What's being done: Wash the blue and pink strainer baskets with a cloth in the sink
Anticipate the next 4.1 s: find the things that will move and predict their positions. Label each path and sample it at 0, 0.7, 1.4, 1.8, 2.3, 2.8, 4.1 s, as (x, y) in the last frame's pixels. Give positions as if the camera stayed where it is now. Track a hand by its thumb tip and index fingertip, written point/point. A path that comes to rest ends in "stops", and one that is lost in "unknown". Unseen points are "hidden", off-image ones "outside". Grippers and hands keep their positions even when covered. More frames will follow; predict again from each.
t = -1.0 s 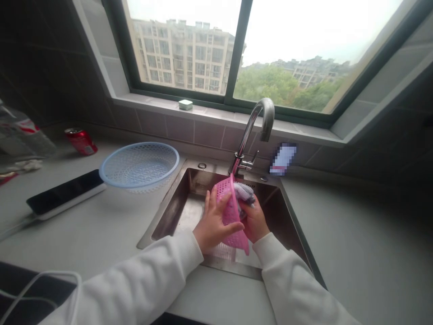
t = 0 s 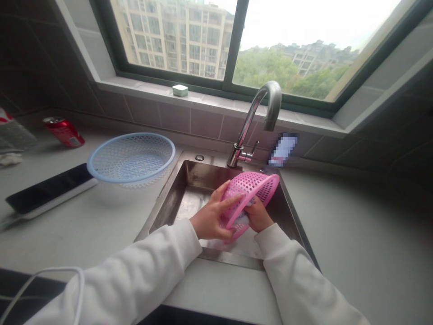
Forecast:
pink strainer basket: (249, 202) (254, 197) (255, 194) (254, 196) (254, 199) stops
pale gray cloth: (240, 213) (242, 218) (248, 219) (252, 216) (253, 215) (252, 219) (250, 215)
left hand: (233, 232)/(241, 193) (233, 231)/(237, 188) (237, 233)/(232, 181) (238, 234)/(233, 182) (240, 233)/(232, 182) (239, 234)/(234, 182) (239, 228)/(237, 187)
right hand: (235, 199)/(235, 191) (236, 197)/(234, 190) (243, 192)/(240, 183) (250, 190)/(246, 181) stops

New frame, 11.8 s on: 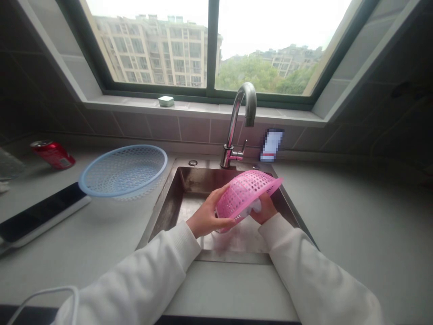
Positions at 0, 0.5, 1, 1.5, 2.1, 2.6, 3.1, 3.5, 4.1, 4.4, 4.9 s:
pink strainer basket: (247, 196) (247, 195) (245, 195) (243, 194) (245, 197) (248, 192) (245, 198) (246, 202) (246, 202) (247, 203) (245, 206)
pale gray cloth: (252, 208) (246, 218) (241, 218) (243, 214) (249, 208) (244, 214) (239, 220) (232, 217) (237, 211) (235, 211) (236, 218)
right hand: (247, 184)/(240, 179) (241, 189)/(237, 183) (235, 193)/(233, 183) (238, 191)/(235, 183) (246, 185)/(238, 180) (239, 189)/(236, 181) (233, 197)/(231, 186) (231, 200)/(228, 193) (237, 194)/(234, 190) (235, 196)/(231, 192) (233, 199)/(230, 193)

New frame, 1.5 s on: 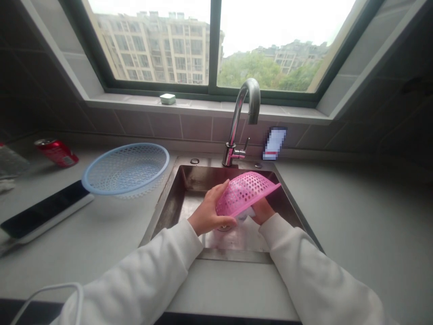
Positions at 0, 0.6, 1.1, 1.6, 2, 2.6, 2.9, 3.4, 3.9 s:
pink strainer basket: (246, 193) (247, 196) (251, 191) (248, 197) (248, 201) stops
pale gray cloth: (246, 213) (252, 207) (246, 213) (241, 219) (235, 216) (239, 210) (238, 209) (239, 216) (239, 213)
right hand: (240, 190)/(238, 181) (249, 184)/(240, 179) (242, 188)/(238, 180) (235, 195)/(234, 185) (233, 198)/(231, 192) (240, 193)/(236, 189) (238, 195)/(233, 191) (235, 198)/(232, 192) (239, 193)/(236, 189)

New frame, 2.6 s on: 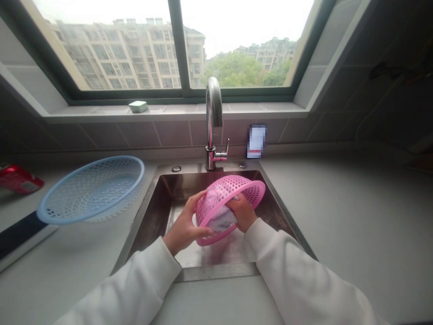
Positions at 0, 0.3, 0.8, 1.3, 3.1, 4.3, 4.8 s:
pale gray cloth: (221, 218) (219, 217) (221, 225) (222, 221) (223, 225) (225, 222) (224, 226)

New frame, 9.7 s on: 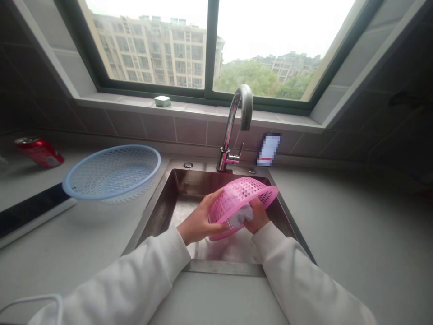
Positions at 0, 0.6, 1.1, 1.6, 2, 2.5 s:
pale gray cloth: (236, 223) (235, 223) (239, 219) (242, 214) (239, 219) (242, 215)

